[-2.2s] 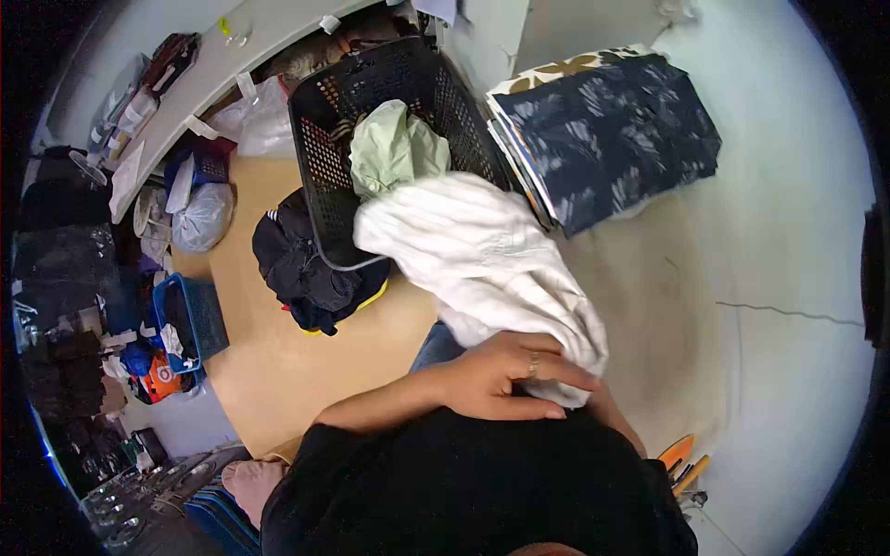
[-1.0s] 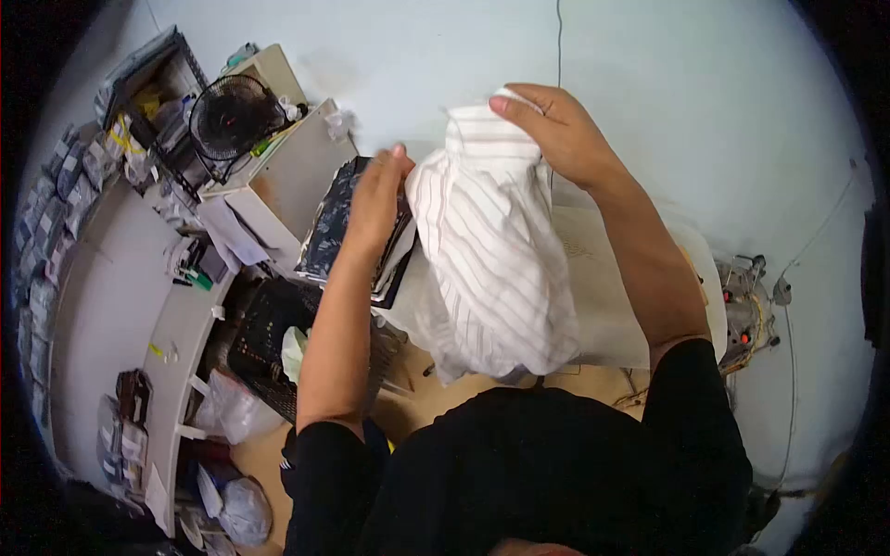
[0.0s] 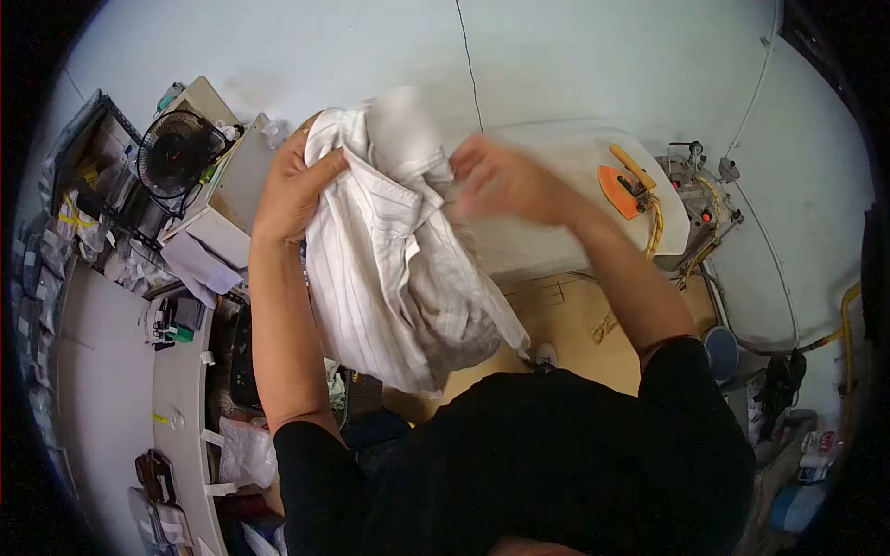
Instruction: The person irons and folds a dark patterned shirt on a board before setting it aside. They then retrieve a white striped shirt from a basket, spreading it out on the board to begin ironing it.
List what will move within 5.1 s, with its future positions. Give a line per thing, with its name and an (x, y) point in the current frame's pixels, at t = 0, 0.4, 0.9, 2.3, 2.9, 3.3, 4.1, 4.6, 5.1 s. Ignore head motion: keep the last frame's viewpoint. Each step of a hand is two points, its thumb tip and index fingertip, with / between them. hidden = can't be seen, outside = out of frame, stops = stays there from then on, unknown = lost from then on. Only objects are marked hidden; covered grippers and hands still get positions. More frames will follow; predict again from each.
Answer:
white striped shirt: (396, 250) (456, 190) (490, 260) (502, 277) (507, 280) (507, 274) (501, 257) (463, 212) (433, 98)
left hand: (347, 147)/(350, 117) (325, 151)/(321, 138) (400, 197)/(396, 182) (440, 213)/(436, 208) (439, 211)/(443, 208) (463, 182)/(458, 170) (475, 148)/(472, 142) (401, 116)/(391, 115) (289, 13)/(283, 3)
right hand: (462, 180)/(454, 162) (583, 67)/(570, 62) (558, 153)/(558, 146) (495, 172)/(493, 168) (507, 177)/(498, 181) (506, 175)/(503, 178) (494, 142)/(491, 135) (504, 114)/(487, 100) outside

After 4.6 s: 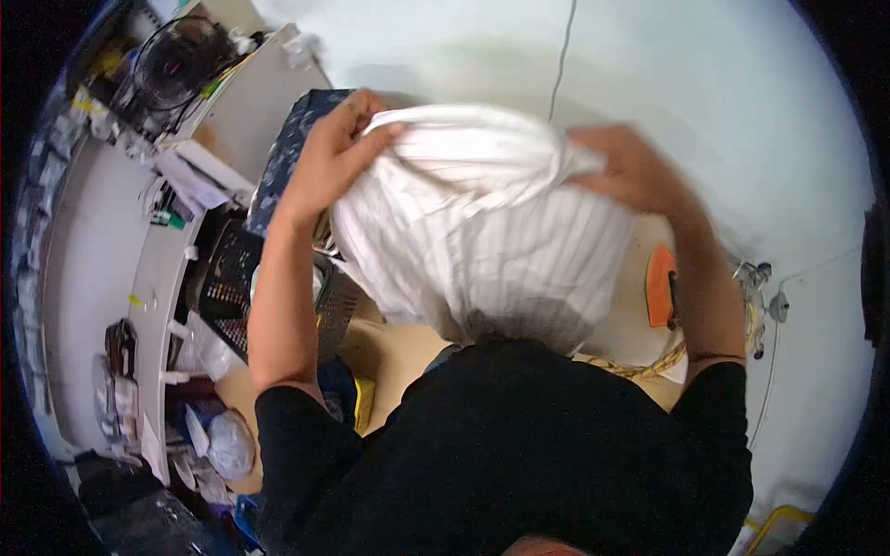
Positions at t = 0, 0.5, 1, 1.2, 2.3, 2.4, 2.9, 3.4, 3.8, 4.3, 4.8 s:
white striped shirt: (476, 229) (484, 86) (534, 104) (602, 209) (492, 225) stops
folded dark leaf-patterned shirt: (289, 153) (289, 153) (289, 153) (289, 153) (289, 153) (289, 153) (292, 178) (289, 177) (293, 180) (299, 175) (321, 182)
left hand: (395, 133)/(387, 119) outside outside (544, 112)/(557, 90) (253, 244)/(263, 243) (243, 240)/(253, 239) (248, 217)/(249, 228) (240, 217)/(241, 220) (240, 218)/(240, 220) (245, 216)/(246, 218) (238, 224)/(229, 223)

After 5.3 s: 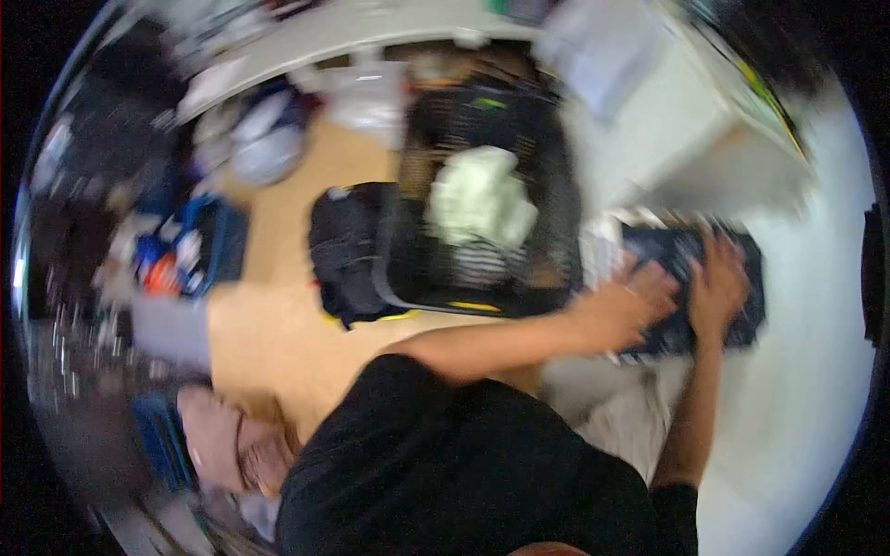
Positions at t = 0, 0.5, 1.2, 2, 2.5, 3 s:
white striped shirt: (623, 424) (623, 424) (623, 424) (623, 424) (629, 449) (638, 452)
left hand: (639, 336)/(669, 301) outside/(395, 546) unknown
right hand: (694, 257)/(711, 225) (717, 271)/(738, 241) (605, 442)/(629, 425) outside outside outside

